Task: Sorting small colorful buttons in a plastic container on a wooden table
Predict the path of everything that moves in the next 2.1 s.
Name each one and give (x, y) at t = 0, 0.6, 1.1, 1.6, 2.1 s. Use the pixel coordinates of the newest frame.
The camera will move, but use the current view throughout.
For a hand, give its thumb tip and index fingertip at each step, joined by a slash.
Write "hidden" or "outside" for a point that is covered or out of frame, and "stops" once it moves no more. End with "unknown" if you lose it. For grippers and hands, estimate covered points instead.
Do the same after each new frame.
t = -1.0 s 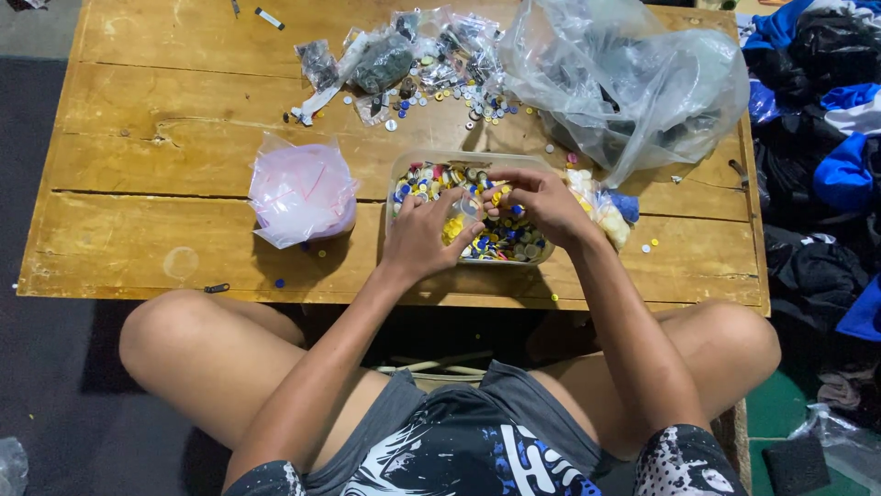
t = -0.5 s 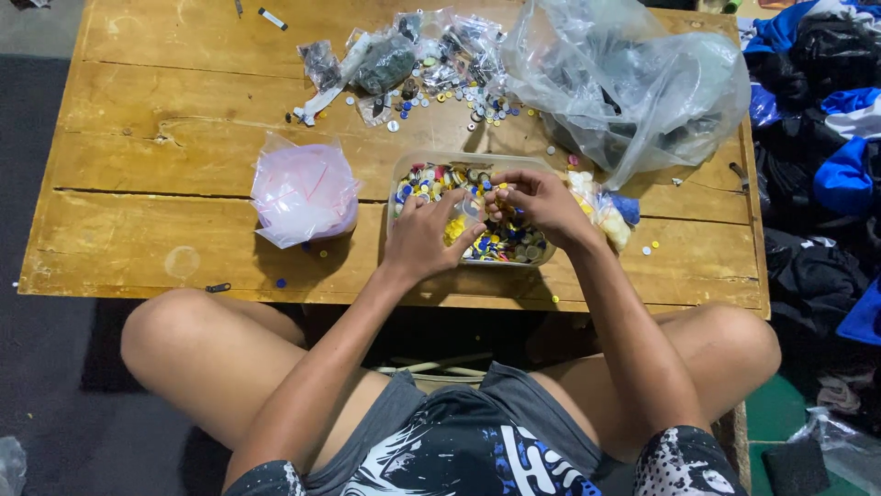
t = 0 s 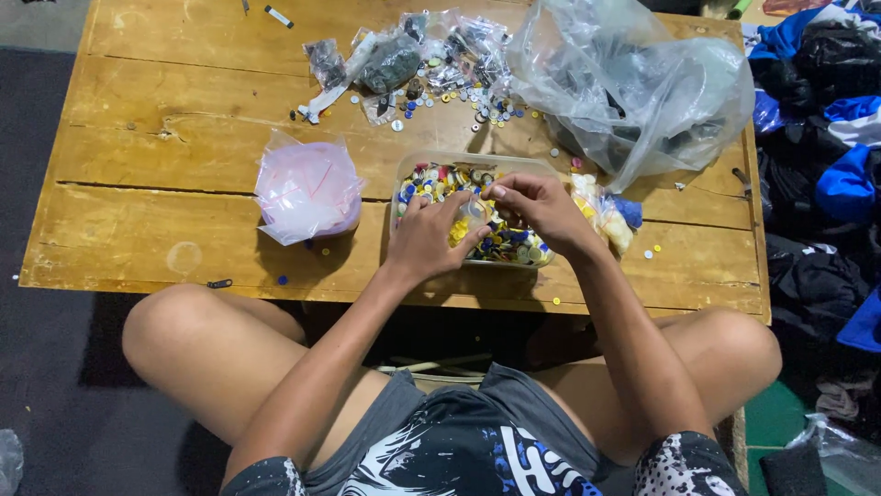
right hand: (497, 188)/(490, 196) (492, 192)/(475, 192) (488, 196)/(469, 197) (490, 194)/(469, 187) (515, 189)/(496, 174)

